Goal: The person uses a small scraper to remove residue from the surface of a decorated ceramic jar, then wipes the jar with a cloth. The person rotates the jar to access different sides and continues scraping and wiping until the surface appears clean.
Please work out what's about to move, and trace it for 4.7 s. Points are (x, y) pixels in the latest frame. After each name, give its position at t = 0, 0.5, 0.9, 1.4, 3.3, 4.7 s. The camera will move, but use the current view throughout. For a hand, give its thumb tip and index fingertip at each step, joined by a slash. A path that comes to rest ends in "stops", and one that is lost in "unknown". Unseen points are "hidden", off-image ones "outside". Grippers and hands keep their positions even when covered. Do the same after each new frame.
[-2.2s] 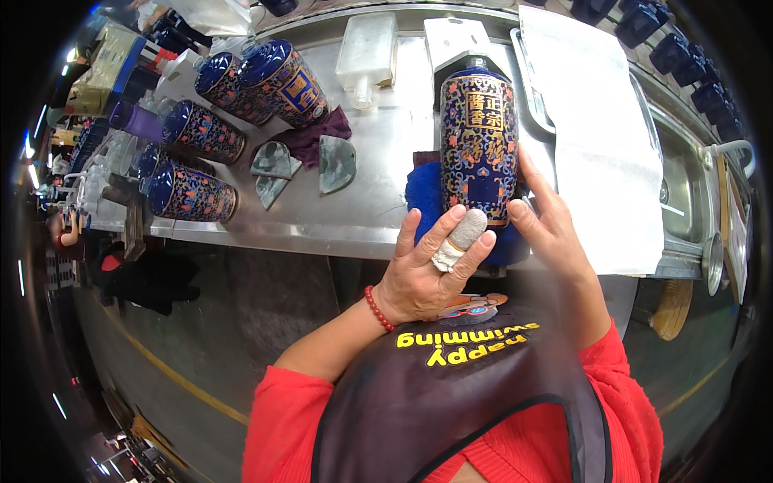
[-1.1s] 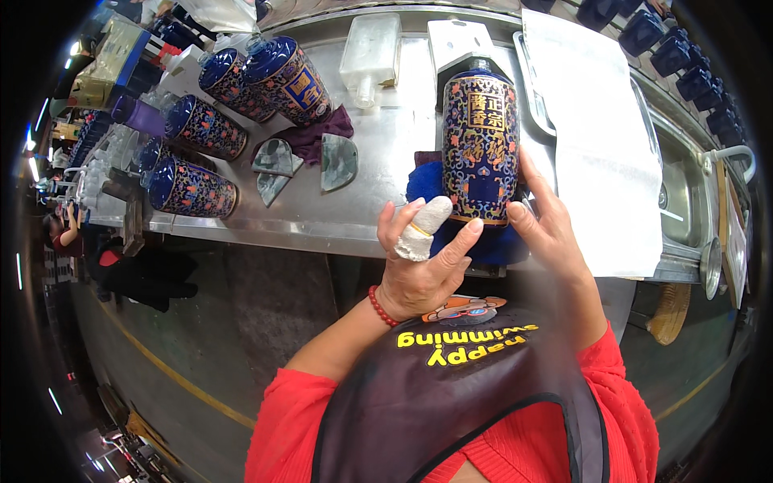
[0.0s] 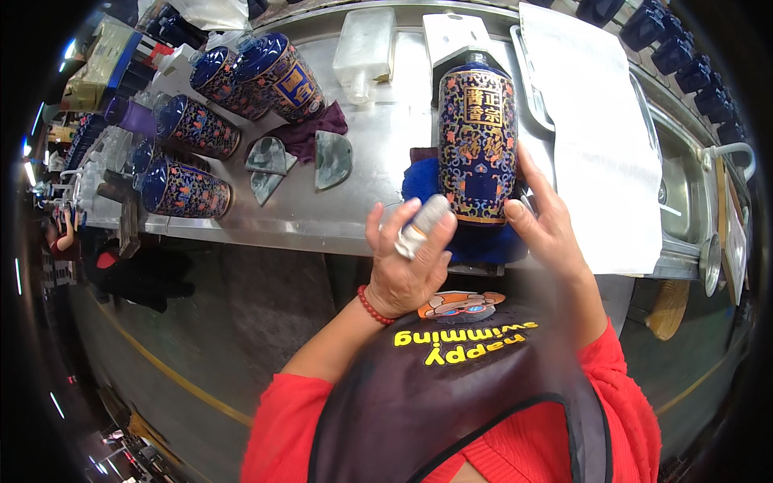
left hand: (445, 249)/(455, 214) (462, 225)/(440, 164) (452, 242)/(466, 221) (456, 243)/(478, 220) (429, 242)/(450, 220) (455, 249)/(471, 217)
right hand: (504, 203)/(518, 144) (497, 223)/(517, 148) (488, 229)/(517, 149) unknown

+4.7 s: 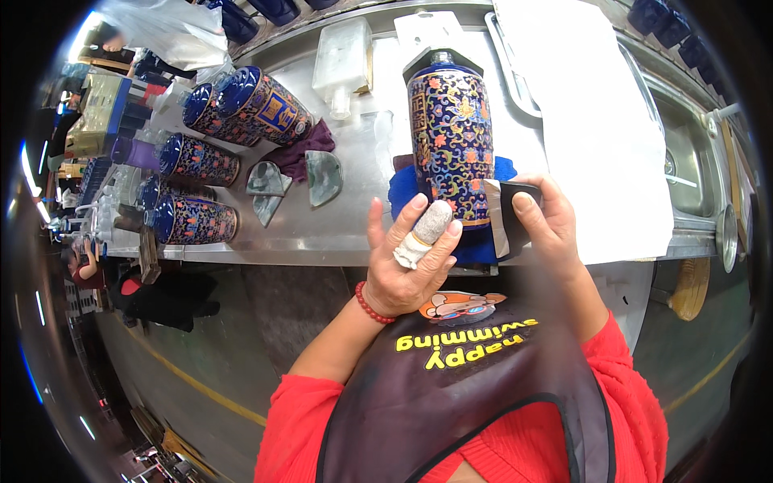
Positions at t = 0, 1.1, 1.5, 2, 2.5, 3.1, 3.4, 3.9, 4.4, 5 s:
small black scraper: (510, 210) (539, 202) (495, 203) (476, 231) (480, 230) (511, 212) (510, 211) (506, 219) (505, 212) (503, 210)
left hand: (447, 252)/(457, 219) (455, 222)/(444, 155) (463, 226)/(427, 147) (464, 227)/(425, 146) (458, 231)/(408, 150) (463, 225)/(405, 153) (460, 223)/(406, 153) (455, 220)/(405, 153) (464, 265)/(476, 234) (452, 256)/(471, 228)
right hand: (515, 196)/(507, 186) (538, 193)/(534, 174) (507, 227)/(501, 212) (490, 260)/(476, 250) (495, 253)/(488, 247) (504, 214)/(506, 201) (505, 207)/(509, 200) (500, 214)/(503, 205) (499, 205)/(503, 198) (498, 204)/(502, 195)

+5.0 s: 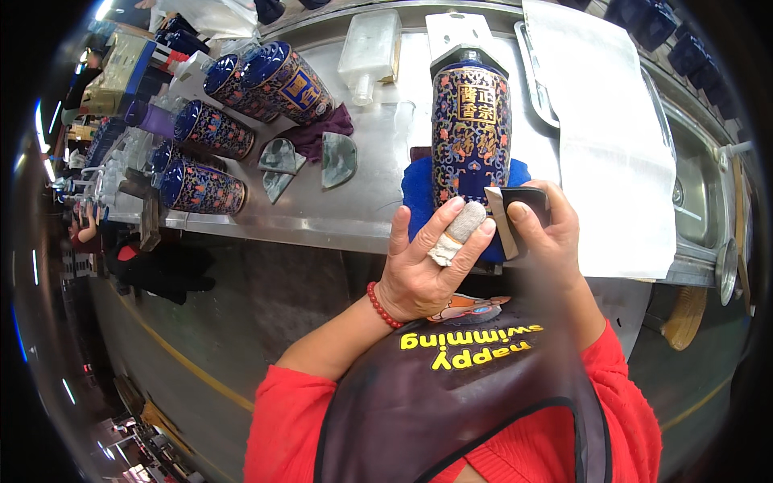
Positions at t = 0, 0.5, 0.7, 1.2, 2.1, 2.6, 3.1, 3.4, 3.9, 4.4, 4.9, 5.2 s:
small black scraper: (513, 211) (517, 210) (518, 209) hidden hidden hidden (528, 196) (535, 210) (526, 214) (482, 250) (530, 219) (523, 205)
left hand: (459, 251)/(481, 225) (459, 248)/(479, 225) (443, 232)/(444, 198) (467, 223)/(460, 159) (468, 226)/(463, 159) (468, 210)/(438, 144) (451, 252)/(464, 222) (474, 224)/(452, 161) (469, 213)/(436, 143) (443, 198)/(432, 142) (456, 243)/(486, 226) (448, 251)/(476, 235)
right hand: (510, 204)/(514, 197) (512, 203)/(516, 196) (512, 204)/(516, 196) (525, 216)/(520, 186) (504, 240)/(483, 220) (515, 229)/(495, 212) (524, 213)/(527, 173) (525, 218)/(537, 198) (517, 220)/(532, 206) (502, 262)/(495, 249) (522, 227)/(530, 208) (517, 203)/(518, 195)

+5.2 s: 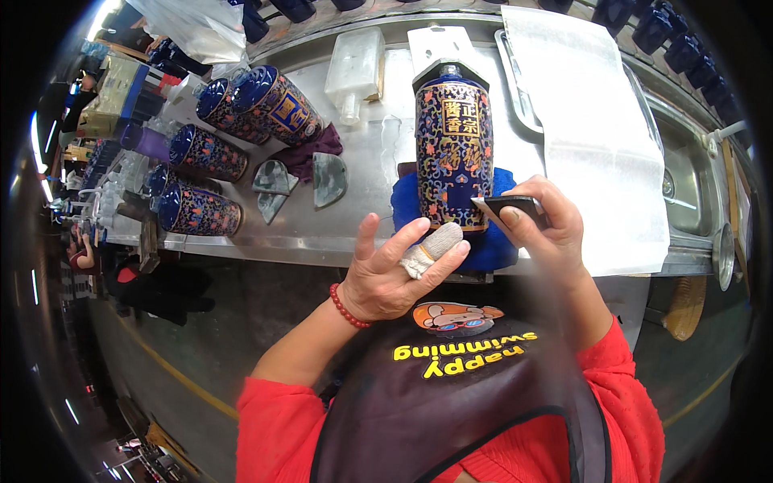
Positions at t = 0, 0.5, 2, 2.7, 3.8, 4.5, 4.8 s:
small black scraper: (508, 213) (503, 209) (451, 104) hidden (458, 214) (453, 164) (443, 237)
left hand: (438, 263)/(464, 245) (419, 255)/(444, 240) (455, 238)/(422, 172) (465, 238)/(420, 169) (468, 239)/(422, 165) (469, 242)/(421, 166) (462, 237)/(417, 163)
right hand: (503, 211)/(504, 203) (499, 206)/(503, 200) (457, 124)/(460, 112) (438, 183)/(440, 173) (470, 179)/(463, 161) (471, 189)/(468, 175) (467, 236)/(460, 227)

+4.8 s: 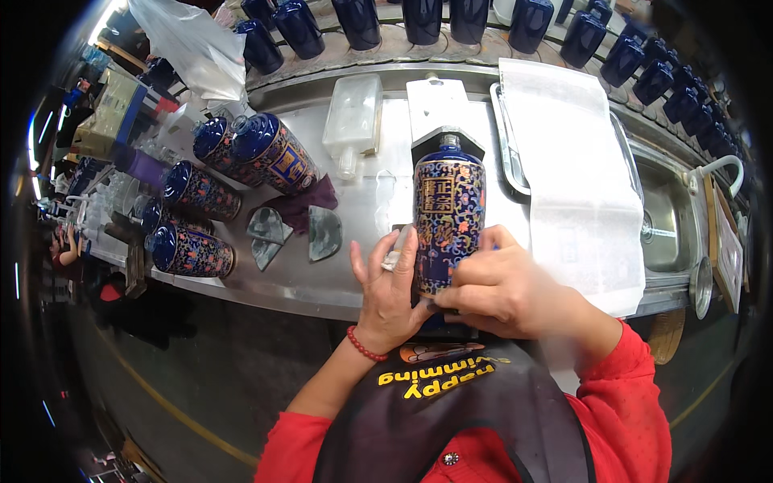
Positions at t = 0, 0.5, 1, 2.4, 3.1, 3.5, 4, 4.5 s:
small black scraper: (436, 303) (474, 200) (460, 208) hidden hidden hidden hidden hidden
left hand: (451, 295)/(413, 229) (450, 300)/(410, 230) (451, 298)/(411, 234) (468, 319)/(432, 223) (469, 318)/(434, 225) (463, 315)/(438, 229) (455, 296)/(444, 226) (451, 289)/(443, 221)
right hand: (457, 302)/(452, 296) (476, 214)/(472, 202) (464, 220)/(469, 210) (498, 240)/(491, 210) (483, 253)/(462, 218) (483, 257)/(462, 222) (482, 259)/(460, 225) (482, 252)/(463, 215)

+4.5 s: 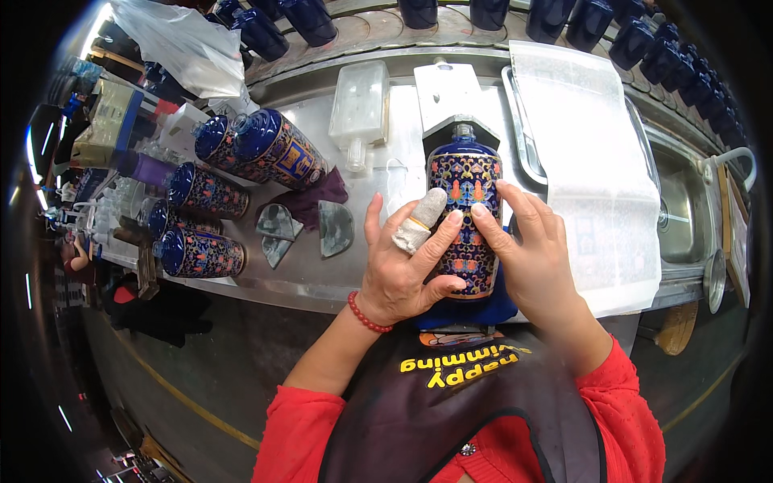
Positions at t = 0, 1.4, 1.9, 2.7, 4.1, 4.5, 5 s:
small black scraper: hidden hidden hidden (524, 178) (528, 242) (487, 229) (461, 287)
left hand: (468, 287)/(458, 215) (482, 240)/(459, 159) (482, 238)/(458, 161) (498, 282)/(485, 191) (463, 310)/(445, 261) (469, 289)/(453, 228) (470, 291)/(445, 228)
right hand: (498, 246)/(479, 209) (504, 210)/(480, 164) (506, 208)/(484, 166) (520, 190)/(518, 156) (523, 254)/(525, 236) (495, 250)/(494, 230) (480, 278)/(473, 273)

